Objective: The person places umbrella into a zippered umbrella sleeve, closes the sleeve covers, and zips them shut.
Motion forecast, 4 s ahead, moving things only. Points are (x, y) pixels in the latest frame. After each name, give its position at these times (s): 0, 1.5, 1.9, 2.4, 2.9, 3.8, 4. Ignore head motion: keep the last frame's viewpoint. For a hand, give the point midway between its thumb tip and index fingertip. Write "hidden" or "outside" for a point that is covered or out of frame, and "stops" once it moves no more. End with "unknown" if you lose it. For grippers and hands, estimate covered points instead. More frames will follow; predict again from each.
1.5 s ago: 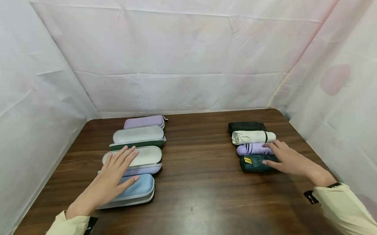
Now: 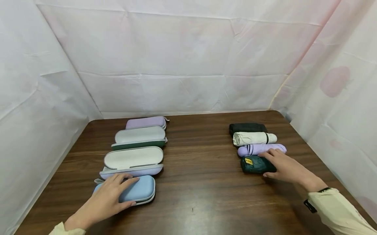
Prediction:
light blue zippered case: (125, 191) (178, 185) (196, 181) (200, 176) (199, 175) stops
dark green folded umbrella: (263, 164) (263, 164) (263, 164) (264, 166) (264, 165) (250, 168) (249, 170)
left hand: (135, 192) (190, 177) (208, 170) (212, 163) (210, 162) stops
right hand: (261, 167) (263, 167) (263, 166) (263, 167) (264, 167) (250, 170) (248, 172)

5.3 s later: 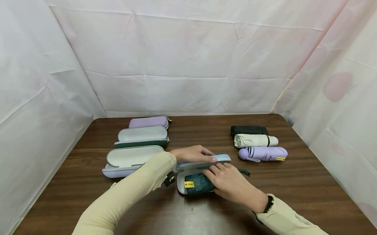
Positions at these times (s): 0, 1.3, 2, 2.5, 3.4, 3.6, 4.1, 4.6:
light blue zippered case: (203, 174) (204, 174) (206, 174) (205, 174) (206, 176) (206, 177) (208, 179) (207, 180)
left hand: (216, 159) (219, 161) (217, 160) (218, 161) (214, 170) (208, 174) (207, 182) (206, 190)
right hand: (208, 184) (202, 182) (239, 180) (224, 174) (224, 187) (226, 190) (219, 187) (216, 187)

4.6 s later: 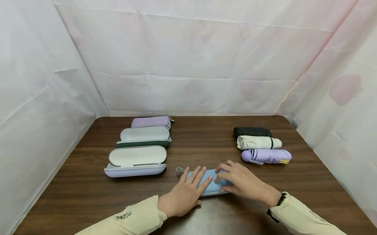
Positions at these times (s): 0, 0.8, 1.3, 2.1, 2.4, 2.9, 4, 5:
light blue zippered case: (209, 182) (211, 182) (211, 183) (211, 183) (209, 182) (209, 182) (207, 187) (208, 191)
right hand: (218, 189) (215, 169) (215, 172) (220, 171) (227, 170) (234, 173) (217, 161) (219, 168)

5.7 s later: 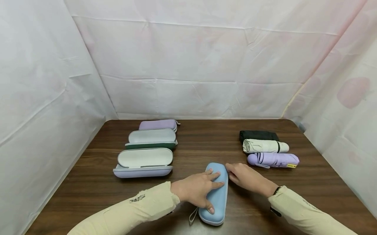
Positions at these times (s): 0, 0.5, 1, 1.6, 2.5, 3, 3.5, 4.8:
light blue zippered case: (214, 193) (215, 193) (214, 193) (215, 193) (215, 193) (215, 193) (217, 193) (210, 185)
left hand: (220, 199) (215, 196) (213, 191) (211, 191) (212, 190) (212, 189) (213, 187) (204, 188)
right hand: (229, 176) (227, 181) (226, 180) (225, 182) (226, 185) (227, 186) (230, 190) (238, 187)

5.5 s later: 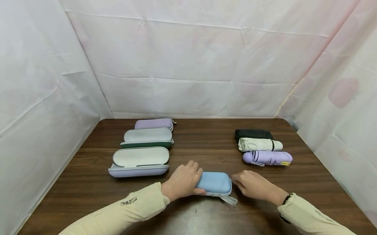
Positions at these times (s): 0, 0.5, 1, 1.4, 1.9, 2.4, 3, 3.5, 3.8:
light blue zippered case: (206, 183) (206, 183) (206, 183) (205, 183) (205, 183) (205, 182) (203, 183) (204, 182) (206, 170)
left hand: (200, 186) (201, 186) (200, 186) (200, 186) (200, 187) (201, 187) (183, 183) (183, 185) (186, 175)
right hand: (237, 186) (237, 189) (238, 192) (239, 198) (235, 203) (229, 205) (228, 181) (224, 184) (227, 173)

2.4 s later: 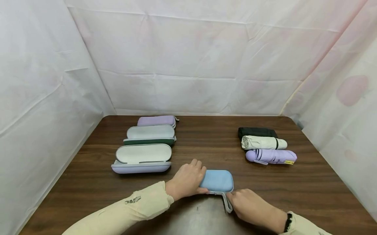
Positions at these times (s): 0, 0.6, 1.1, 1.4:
light blue zippered case: (207, 181) (206, 182) (206, 180) (208, 168)
left hand: (204, 185) (185, 181) (186, 183) (188, 173)
right hand: (232, 204) (230, 180) (226, 182) (229, 172)

